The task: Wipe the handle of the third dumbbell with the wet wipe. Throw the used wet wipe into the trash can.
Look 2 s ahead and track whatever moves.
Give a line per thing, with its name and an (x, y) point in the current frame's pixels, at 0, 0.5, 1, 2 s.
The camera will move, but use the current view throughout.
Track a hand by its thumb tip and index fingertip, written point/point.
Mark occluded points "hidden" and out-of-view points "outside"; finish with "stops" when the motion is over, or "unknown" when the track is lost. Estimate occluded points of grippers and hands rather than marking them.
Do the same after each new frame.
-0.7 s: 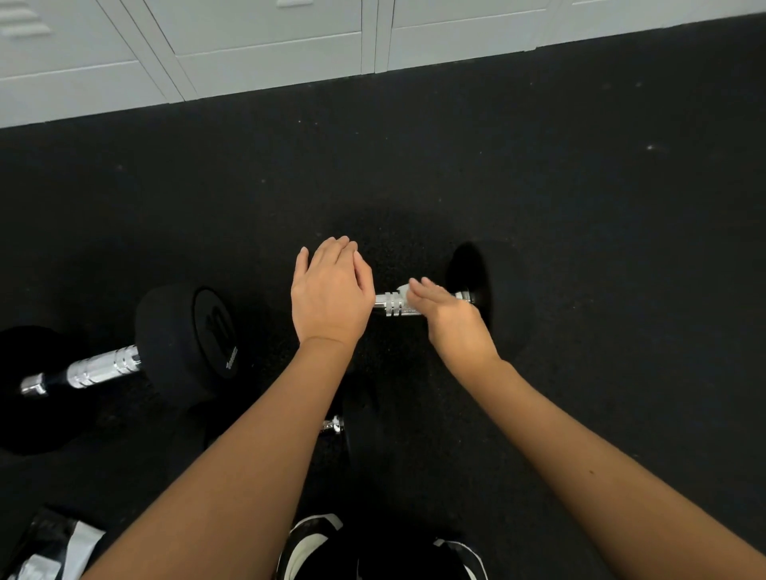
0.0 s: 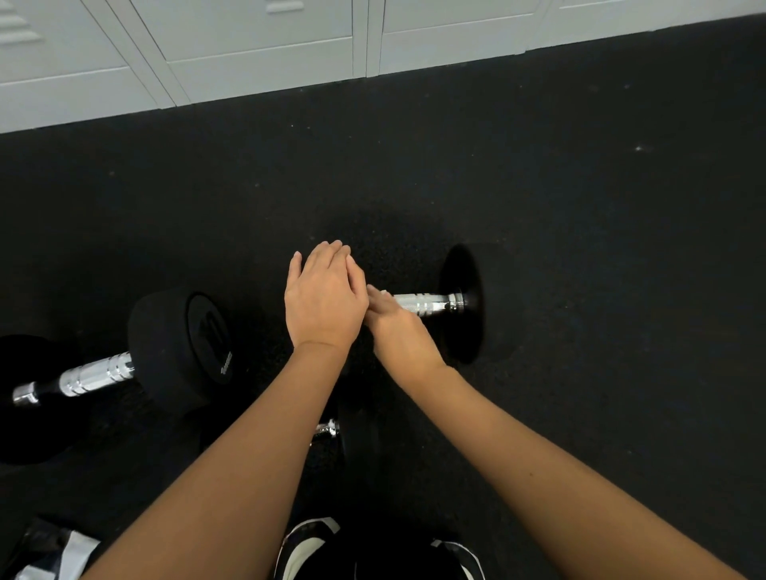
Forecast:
white wet wipe: (383, 295) (408, 308) (411, 270) hidden
left hand: (346, 259)/(341, 248) (348, 262)/(345, 251) (361, 235)/(374, 257) unknown
right hand: (380, 324)/(355, 293) (423, 341)/(407, 296) (431, 277)/(408, 262) unknown

